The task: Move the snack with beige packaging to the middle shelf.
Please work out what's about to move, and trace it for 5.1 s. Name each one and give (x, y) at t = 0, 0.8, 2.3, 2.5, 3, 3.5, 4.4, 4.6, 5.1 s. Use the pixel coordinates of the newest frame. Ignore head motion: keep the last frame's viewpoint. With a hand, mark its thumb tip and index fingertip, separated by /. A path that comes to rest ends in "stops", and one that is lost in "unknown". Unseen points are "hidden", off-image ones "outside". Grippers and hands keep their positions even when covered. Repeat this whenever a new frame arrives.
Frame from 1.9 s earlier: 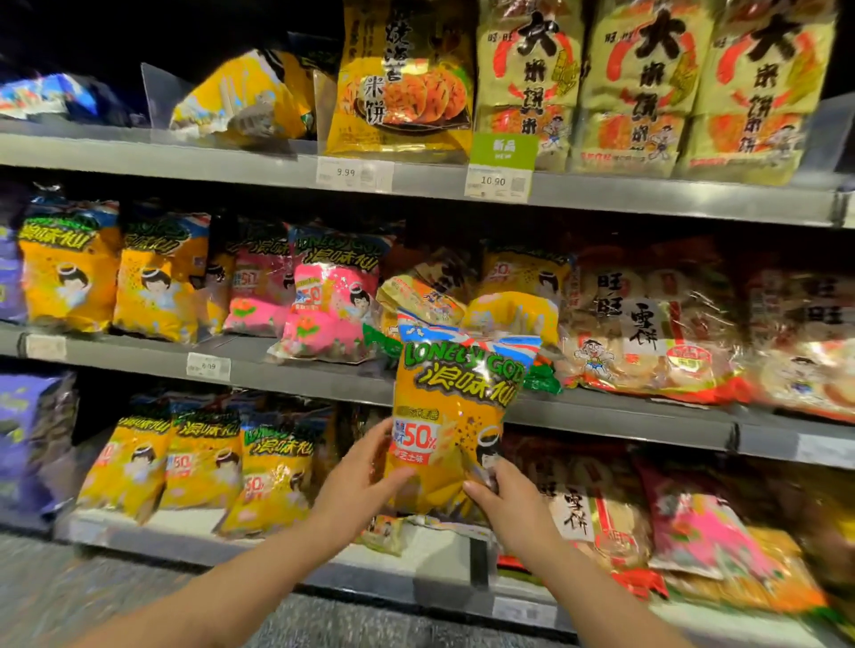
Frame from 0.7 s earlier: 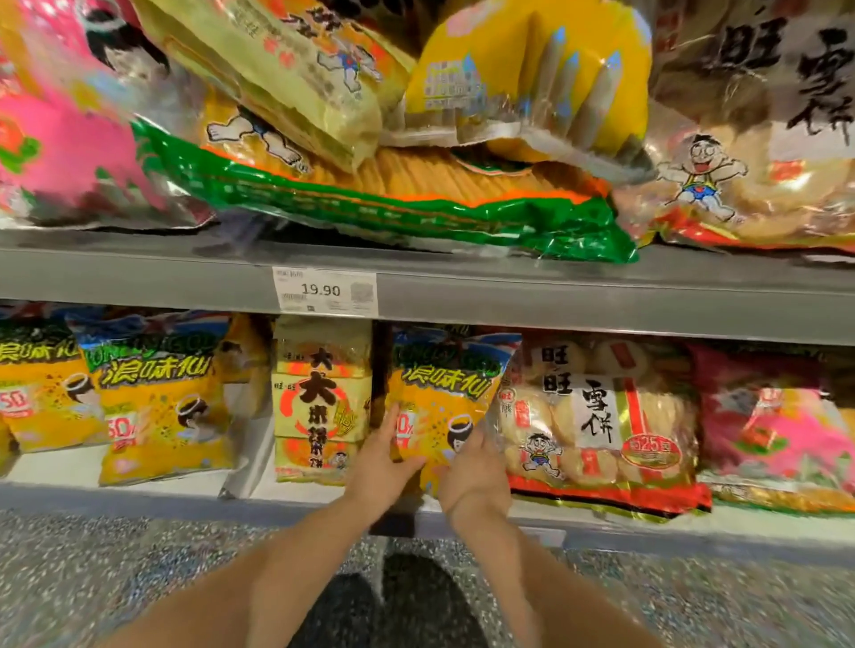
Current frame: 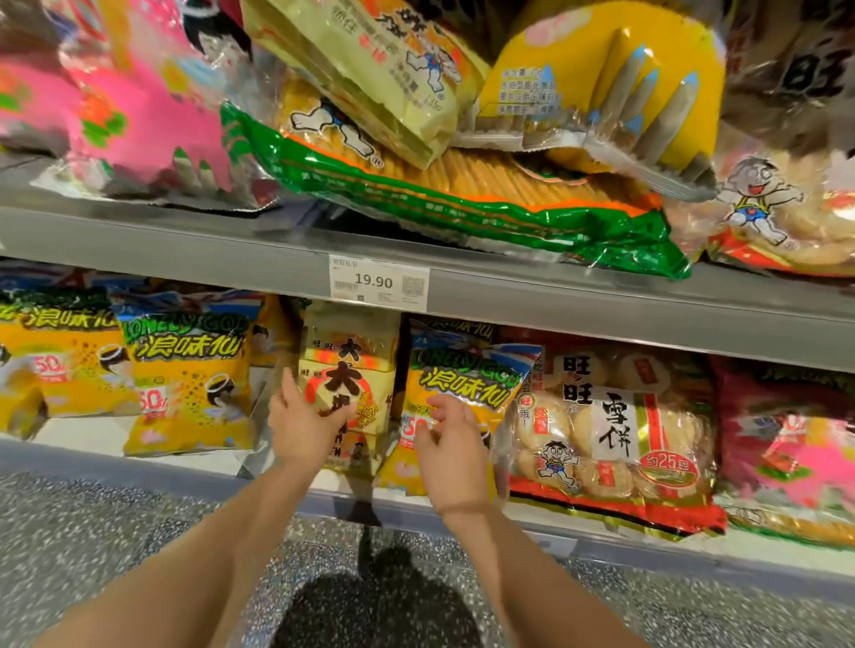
yellow Lonely God snack bag: (452, 408) (463, 382) stops
beige rice cracker pack: (345, 390) (292, 412) hidden hidden hidden hidden hidden hidden hidden
left hand: (354, 402)/(283, 369) (295, 420)/(260, 404) unknown
right hand: (424, 418)/(427, 393) (414, 413)/(409, 402) unknown

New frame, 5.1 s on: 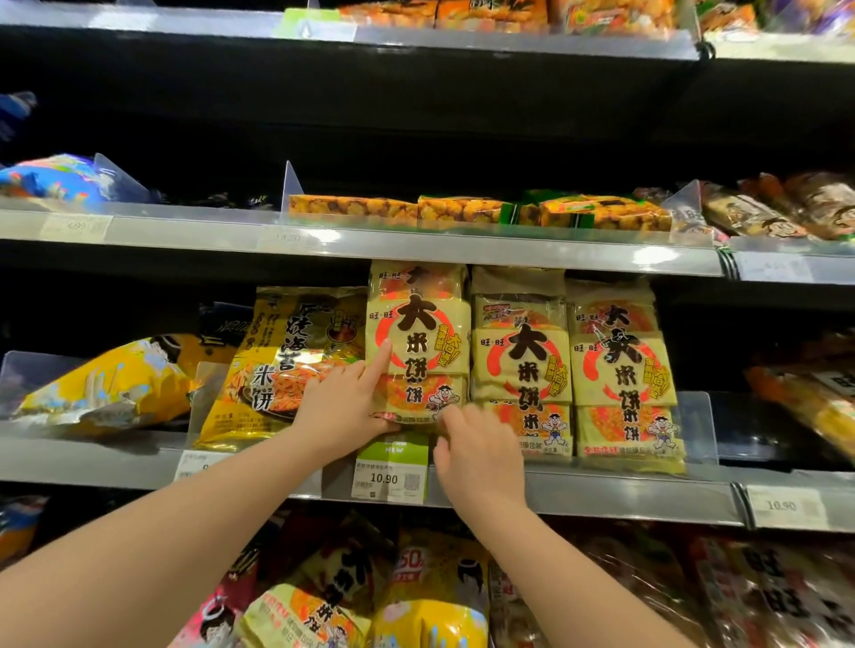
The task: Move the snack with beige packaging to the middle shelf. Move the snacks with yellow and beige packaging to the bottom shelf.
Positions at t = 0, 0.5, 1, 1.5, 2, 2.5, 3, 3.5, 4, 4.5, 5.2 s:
yellow Lonely God snack bag: (433, 599) (433, 599) (433, 599) (433, 599) (433, 599) (433, 599) (433, 599) (443, 588) (401, 590) (241, 587) (219, 606)
beige rice cracker pack: (321, 595) (321, 595) (321, 595) (321, 595) (321, 595) (321, 595) (321, 595) (321, 595) (321, 595) (343, 610) (343, 622)
left hand: (404, 413)/(387, 330) (401, 407)/(391, 325) (400, 397)/(414, 324) (404, 420)/(418, 343) (403, 405)/(412, 349) (388, 441)/(397, 410) (390, 575)/(383, 549) (432, 639)/(388, 587) (393, 614)/(348, 543) (224, 614)/(200, 532) (186, 641)/(173, 545)
right hand: (434, 447)/(438, 433) (424, 454)/(418, 427) (400, 437)/(399, 420) (439, 415)/(433, 390) (440, 417)/(438, 370) (432, 471)/(428, 443) (441, 616)/(460, 566) outside/(478, 600) outside/(446, 584) outside/(357, 629) outside

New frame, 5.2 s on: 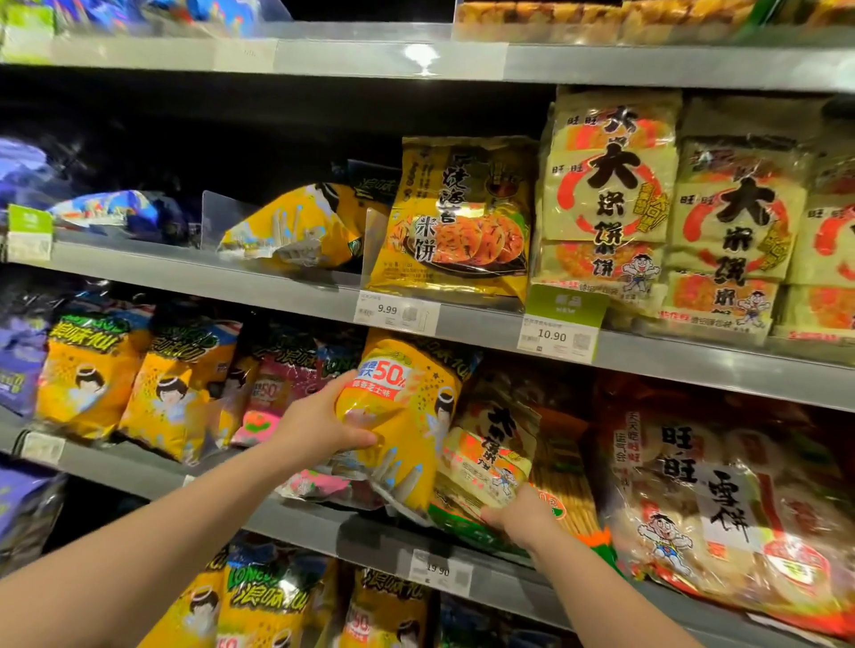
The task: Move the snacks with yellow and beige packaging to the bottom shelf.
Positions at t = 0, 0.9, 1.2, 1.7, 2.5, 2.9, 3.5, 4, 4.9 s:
yellow Lonely God snack bag: (398, 418) (409, 452) (392, 500) outside outside (380, 643) outside outside (357, 630)
beige rice cracker pack: (489, 452) (517, 490) (527, 521) outside outside outside outside outside outside
left hand: (379, 437)/(355, 369) (395, 482)/(358, 407) (372, 559)/(331, 474) outside outside outside outside outside outside
right hand: (484, 511)/(518, 487) (505, 537)/(530, 511) (524, 579)/(558, 530) outside outside outside outside outside outside

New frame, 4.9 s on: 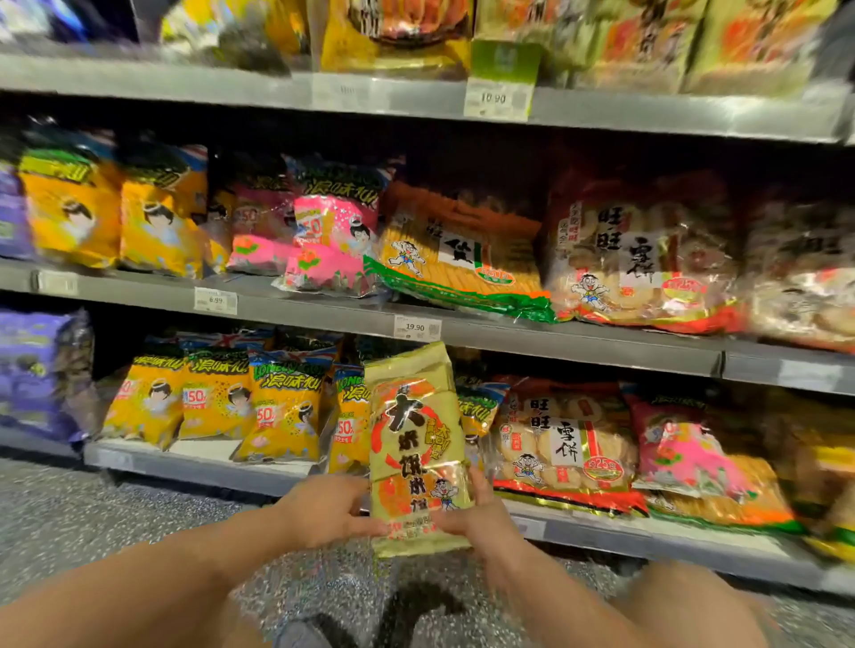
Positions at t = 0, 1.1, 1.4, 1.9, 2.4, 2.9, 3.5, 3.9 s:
beige rice cracker pack: (417, 448) (653, 45) outside outside outside outside outside outside
left hand: (400, 527)/(380, 501) (625, 105)/(603, 62) (640, 76)/outside (619, 17)/outside (578, 52)/outside (629, 53)/outside (633, 34)/outside (543, 128)/(542, 62)
right hand: (429, 520)/(454, 459) (661, 121)/(694, 71) (681, 51)/(718, 8) outside (677, 57)/outside (703, 34)/outside (688, 42)/outside (627, 137)/(619, 102)

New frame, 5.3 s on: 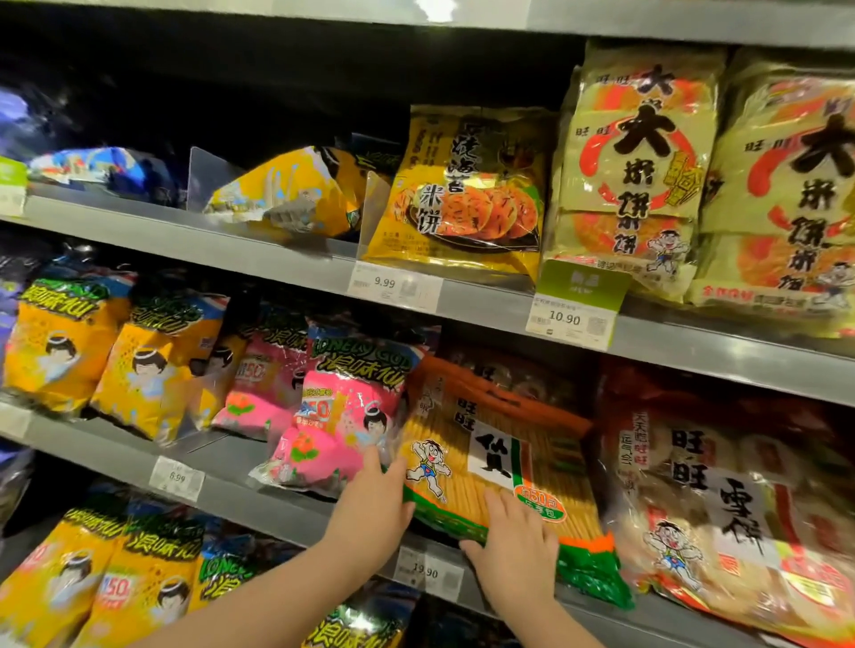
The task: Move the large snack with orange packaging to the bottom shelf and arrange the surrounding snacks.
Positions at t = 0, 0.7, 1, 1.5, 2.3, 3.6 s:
large orange and green senbei bag: (497, 468) (516, 487) (539, 543) (573, 574) outside outside
left hand: (412, 498)/(406, 458) (419, 443)/(377, 423) (440, 465)/(417, 479) (486, 551)/(450, 500) outside outside
right hand: (460, 527)/(486, 472) (490, 512)/(491, 521) (513, 550)/(512, 574) outside/(521, 572) outside outside

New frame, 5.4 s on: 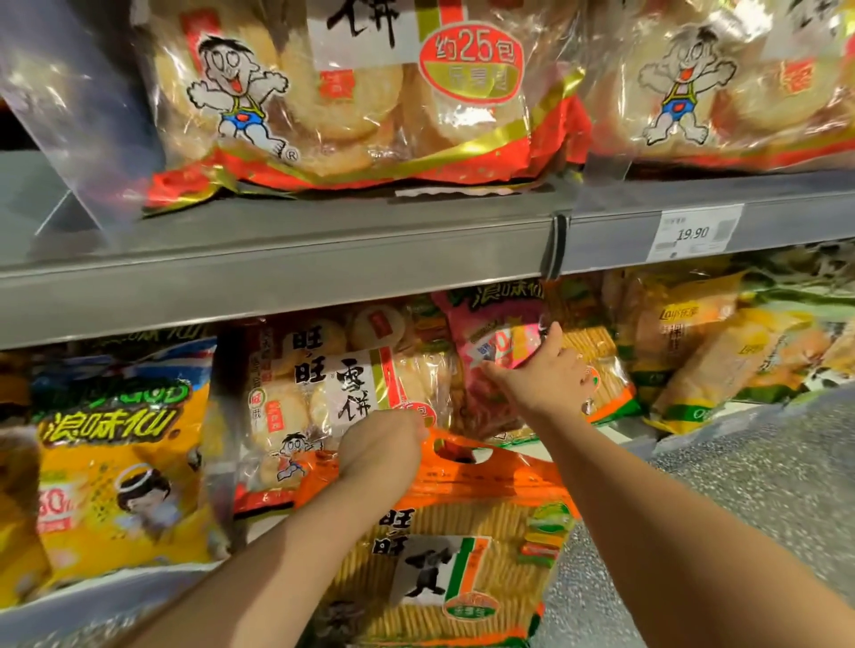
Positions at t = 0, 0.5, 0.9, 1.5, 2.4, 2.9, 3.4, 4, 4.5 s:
large orange and green senbei bag: (434, 554) (439, 558) outside hidden hidden hidden hidden hidden hidden
pink Lonely God snack bag: (497, 350) (491, 373) (411, 455) hidden hidden hidden hidden hidden hidden
left hand: (410, 425)/(415, 426) (412, 458)/(416, 464) (282, 573)/(296, 555) unknown
right hand: (483, 361)/(560, 324) (503, 379)/(531, 398) (434, 444)/(469, 469) outside unknown

